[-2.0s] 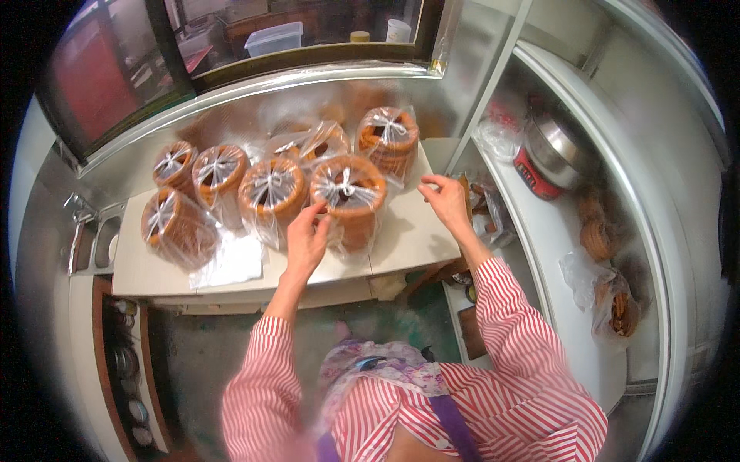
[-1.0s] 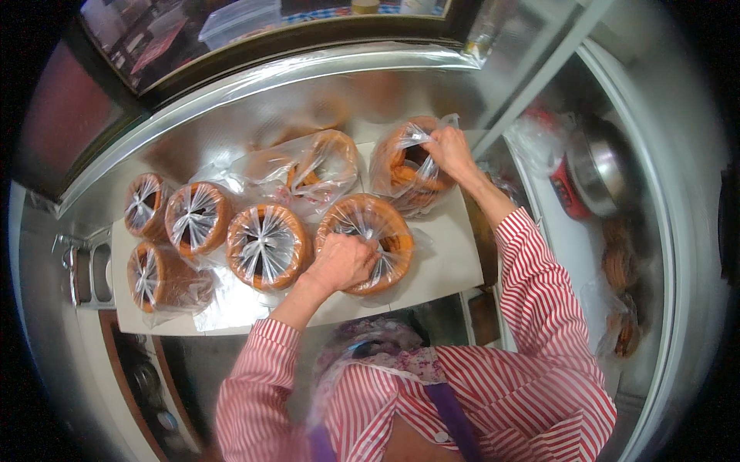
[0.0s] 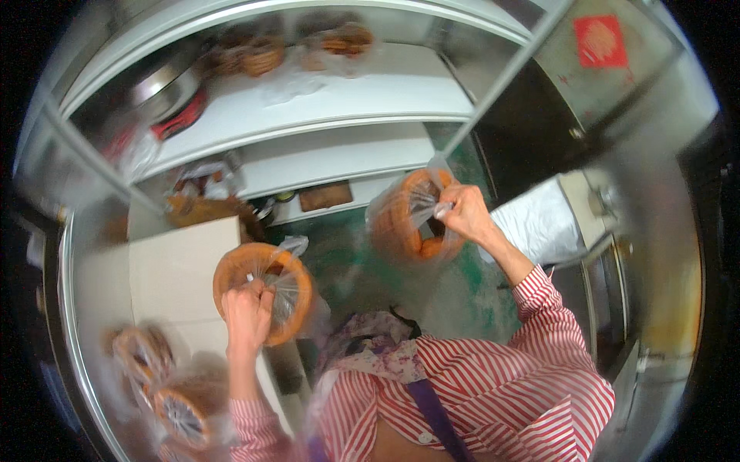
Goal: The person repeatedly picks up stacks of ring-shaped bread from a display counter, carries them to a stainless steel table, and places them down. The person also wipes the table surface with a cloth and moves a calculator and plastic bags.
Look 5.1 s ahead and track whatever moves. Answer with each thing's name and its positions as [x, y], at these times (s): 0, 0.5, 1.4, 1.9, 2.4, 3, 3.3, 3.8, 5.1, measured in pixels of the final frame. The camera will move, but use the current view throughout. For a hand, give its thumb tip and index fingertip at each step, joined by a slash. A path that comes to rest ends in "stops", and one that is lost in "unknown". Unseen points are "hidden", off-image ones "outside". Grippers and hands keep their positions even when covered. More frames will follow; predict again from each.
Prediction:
bagged stack of wide bread rings: [266, 293] [316, 207] [340, 88] [356, 38] [390, 17] outside outside outside outside
bagged stack of bread rings: [416, 217] [416, 186] [400, 69] [410, 38] [432, 28] outside outside outside outside
left hand: [267, 294]/[262, 305] [317, 205]/[313, 211] [342, 89]/[336, 97] [355, 35]/[349, 41] [387, 15]/[383, 20] outside outside outside outside
right hand: [441, 214]/[447, 214] [441, 192]/[444, 190] [415, 79]/[420, 78] [417, 44]/[420, 44] [437, 33]/[439, 32] outside outside outside outside

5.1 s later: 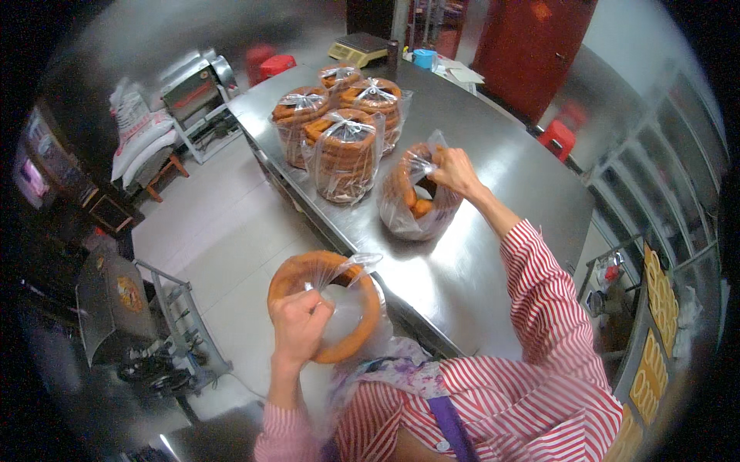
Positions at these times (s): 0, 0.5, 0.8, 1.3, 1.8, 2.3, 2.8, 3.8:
bagged stack of wide bread rings: [325, 306] [354, 204] [385, 195] [412, 186] [412, 185] [414, 178] [414, 178] hidden
bagged stack of bread rings: [417, 191] [409, 162] [410, 150] [433, 126] [433, 126] [433, 126] hidden hidden
left hand: [328, 302]/[319, 312] [375, 226]/[365, 230] [398, 204]/[388, 211] [420, 188]/[413, 196] [427, 167]/[421, 174] [417, 212]/[428, 203] [454, 439]/[466, 440] unknown
right hand: [435, 171]/[439, 168] [419, 144]/[424, 142] [427, 143]/[429, 132] [435, 274]/[443, 262] [400, 243]/[408, 244] [365, 337]/[368, 329] [389, 440]/[399, 434] outside

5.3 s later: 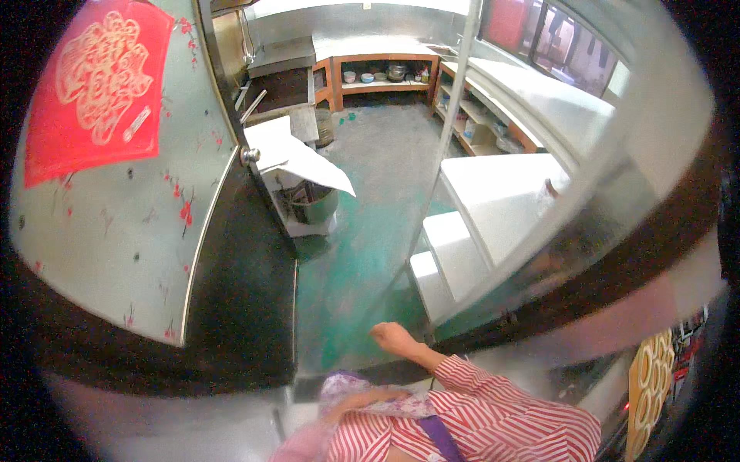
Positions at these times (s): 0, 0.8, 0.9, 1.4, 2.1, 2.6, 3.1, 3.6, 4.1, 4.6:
bagged stack of bread rings: hidden [492, 75] [492, 75] [492, 75] [492, 75] [496, 75] [493, 79] [487, 75] [486, 104] [444, 143]
bagged stack of bread rings: hidden [520, 94] [520, 94] [520, 94] [520, 94] [523, 95] [522, 94] [497, 89] [440, 109] [398, 119]
left hand: [385, 400]/[385, 389] [365, 194]/[366, 194] [375, 173]/[375, 175] [401, 131]/[401, 136] [466, 60]/[468, 62] [494, 65]/[499, 64] [497, 70]/[496, 69] [491, 68]/[494, 68] [488, 89]/[489, 89] [446, 126]/[448, 126]
right hand: [374, 338]/[373, 334] [387, 185]/[389, 187] [384, 157]/[386, 162] [412, 115]/[411, 117] [508, 83]/[512, 85] [526, 89]/[533, 91] [527, 88]/[526, 90] [499, 79]/[496, 81] [445, 97]/[441, 99] [398, 101]/[395, 102]

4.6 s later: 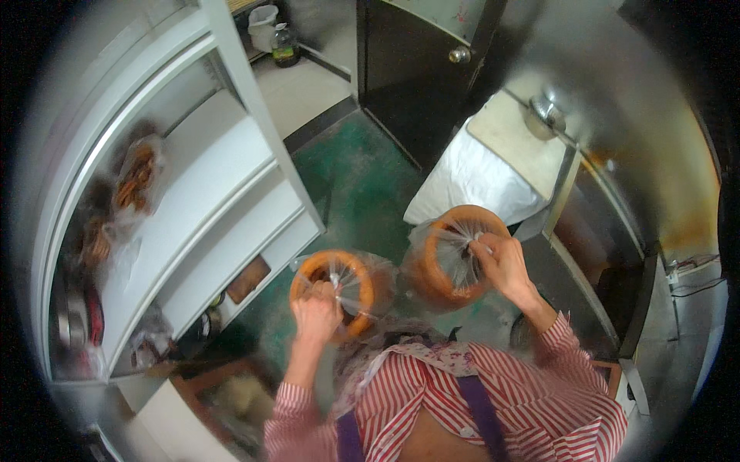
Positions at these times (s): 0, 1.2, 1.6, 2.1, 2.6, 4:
bagged stack of bread rings: [340, 295] [296, 74] [262, 53] [217, 45] [181, 59] [104, 100]
bagged stack of bread rings: [456, 258] [345, 39] [296, 18] [237, 15] [194, 28] [113, 80]
left hand: [336, 290]/[330, 292] [292, 52]/[288, 56] [256, 36]/[255, 38] [213, 31]/[211, 31] [177, 47]/[177, 47] [100, 91]/[99, 93]
right hand: [477, 242]/[484, 249] [345, 23]/[351, 26] [296, 8]/[299, 10] [237, 9]/[241, 9] [192, 25]/[194, 26] [112, 75]/[113, 76]

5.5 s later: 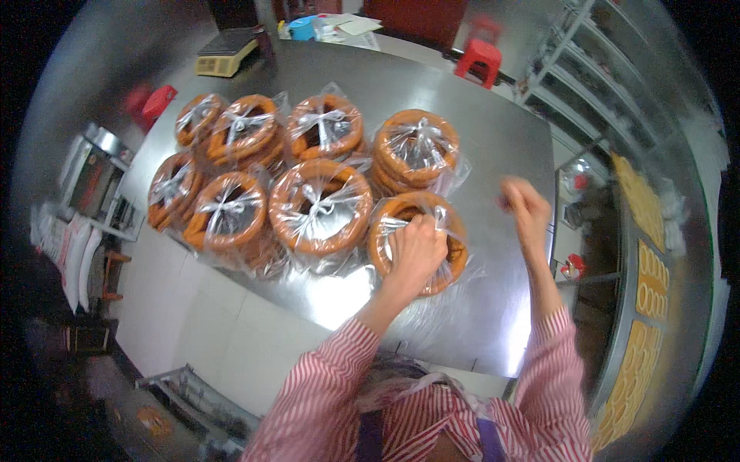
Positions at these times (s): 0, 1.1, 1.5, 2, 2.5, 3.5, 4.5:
left hand: [436, 231]/[427, 232] [592, 429]/[603, 425] outside outside outside unknown
right hand: [510, 189]/[503, 188] [458, 452]/[455, 447] outside outside outside outside unknown

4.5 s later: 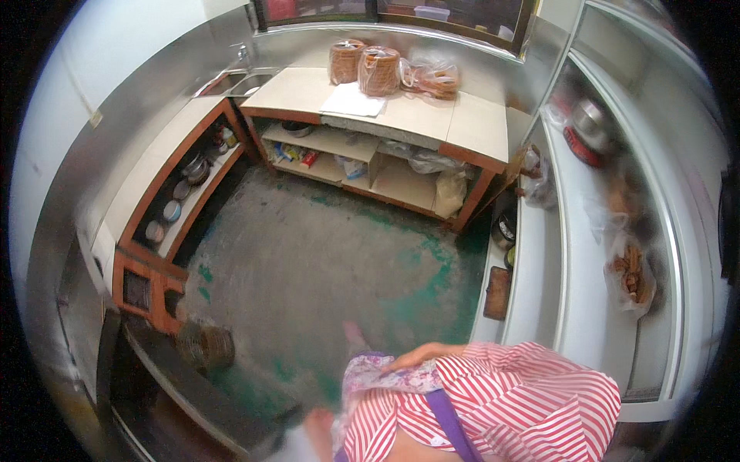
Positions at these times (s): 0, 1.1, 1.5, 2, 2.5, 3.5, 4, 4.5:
bagged stack of narrow bread rings: [347, 62] [347, 62] [339, 62] [340, 63] [332, 56] [423, 335] [474, 429] [545, 458]
bagged stack of bread rings: [379, 72] [367, 62] [372, 73] [371, 69] [363, 145] [347, 393] outside outside
left hand: [321, 415]/[321, 414] [299, 66]/[301, 69] [343, 51]/[339, 51] [342, 53]/[339, 54] [334, 41]/[331, 46] [426, 334]/[425, 325] [484, 443]/[483, 435] outside
right hand: [383, 375]/[376, 379] [375, 54]/[379, 49] [378, 62]/[379, 63] [375, 62]/[375, 60] [361, 139]/[366, 134] [329, 401]/[335, 407] outside outside

